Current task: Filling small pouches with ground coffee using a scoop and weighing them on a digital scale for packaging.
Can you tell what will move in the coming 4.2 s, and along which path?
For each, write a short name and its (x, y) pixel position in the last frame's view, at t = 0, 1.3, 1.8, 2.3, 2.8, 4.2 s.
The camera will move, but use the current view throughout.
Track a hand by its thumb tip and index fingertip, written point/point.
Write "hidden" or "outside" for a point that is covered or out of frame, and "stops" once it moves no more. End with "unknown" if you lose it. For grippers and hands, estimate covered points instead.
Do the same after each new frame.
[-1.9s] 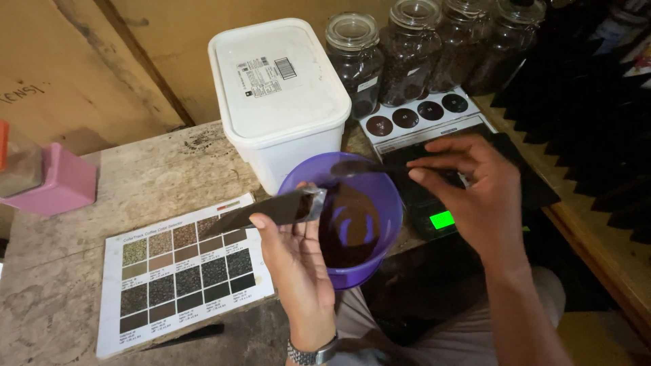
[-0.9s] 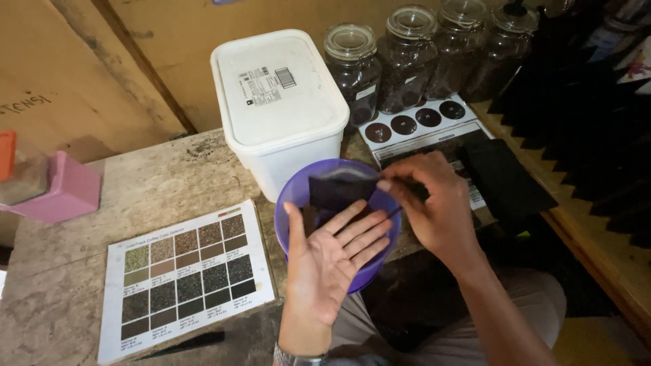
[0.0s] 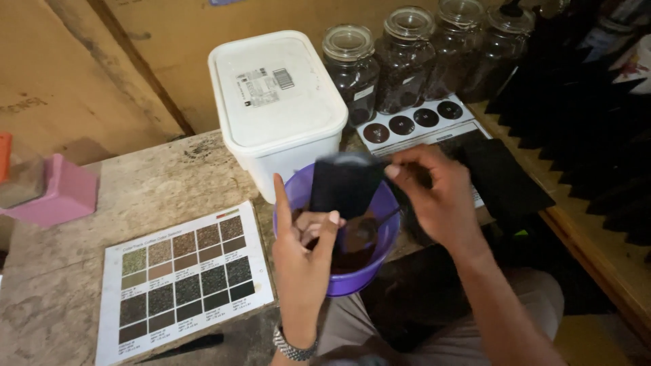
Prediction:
small black foil pouch: (346, 186) (438, 153) stops
left hand: (334, 214)/(271, 178) (349, 227)/(343, 204) (350, 227)/(346, 210) (350, 231)/(349, 214) (355, 231)/(351, 215) (350, 226)/(347, 208)
right hand: (390, 170)/(393, 165) (483, 141)/(481, 133) (531, 177)/(537, 163) (505, 279)/(498, 264) (528, 261)/(527, 255) (501, 149)/(500, 137)

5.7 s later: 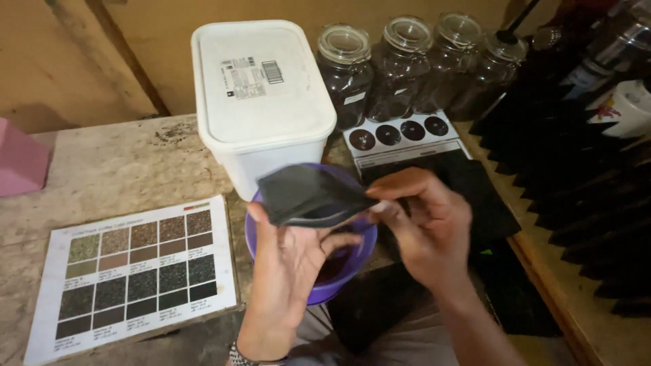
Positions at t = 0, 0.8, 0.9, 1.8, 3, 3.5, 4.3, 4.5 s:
small black foil pouch: (310, 196) (229, 200) (229, 200) (227, 210) (234, 209) (240, 209) (234, 223) (241, 225)
metal spoon: hidden (346, 240) (341, 241) (354, 215) (356, 205) (355, 205) (346, 186) (353, 199)
left hand: (254, 206)/(338, 181) (230, 217)/(241, 187) (232, 216)/(240, 184) (256, 216)/(231, 185) (272, 212)/(230, 180) (281, 210)/(239, 181) (235, 232)/(256, 195) (231, 239)/(255, 204)
right hand: (376, 201)/(379, 197) (395, 231)/(368, 241) (375, 229)/(354, 242) (360, 212)/(355, 210) (371, 205)/(364, 201) (372, 204)/(365, 200) (373, 198)/(390, 185) (374, 204)/(380, 194)

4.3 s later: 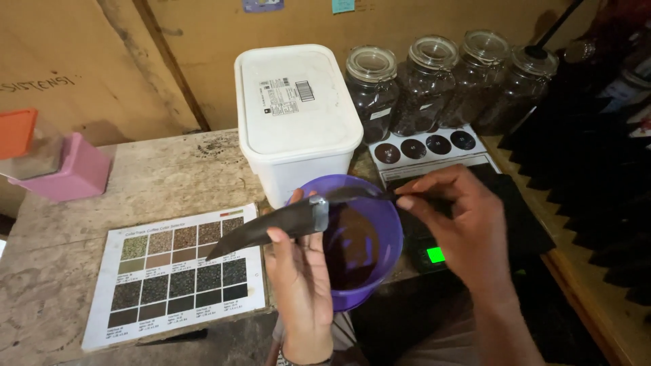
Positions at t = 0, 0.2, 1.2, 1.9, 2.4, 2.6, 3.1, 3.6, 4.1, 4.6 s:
small black foil pouch: (271, 226) (278, 226) (348, 226) (352, 218) (424, 177) (474, 167) (455, 187) stops
metal spoon: (374, 195) (380, 208) hidden (386, 243) stops
left hand: (273, 232)/(291, 201) (271, 236)/(292, 207) (310, 215)/(367, 207) (344, 236)/(309, 192) (353, 244)/(345, 208) (364, 251)/(353, 219) (364, 249)/(358, 220) (365, 246)/(361, 222) stops
right hand: (400, 205)/(416, 193) (401, 213)/(407, 203) (389, 227)/(386, 217) (392, 199)/(390, 191) (497, 159)/(498, 154) (536, 148)/(526, 148) (496, 175)/(495, 170) (502, 179)/(498, 168) (541, 199)/(536, 186) (534, 232)/(529, 218)

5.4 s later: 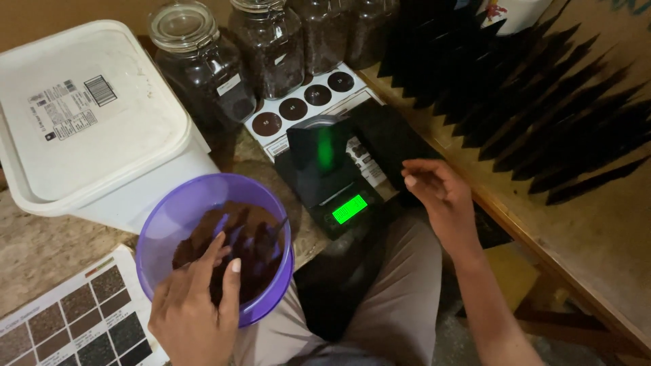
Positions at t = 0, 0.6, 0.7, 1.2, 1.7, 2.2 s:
left hand: (231, 259)/(222, 235) (233, 262)/(224, 241) (232, 262)/(225, 240) (215, 293)/(213, 256) (176, 318)/(185, 266) (217, 259)/(216, 231)
right hand: (408, 179)/(403, 165) (411, 191)/(406, 179) (412, 190)/(406, 180) (405, 196)/(400, 183) (390, 180)/(386, 169) (370, 145)/(364, 130)

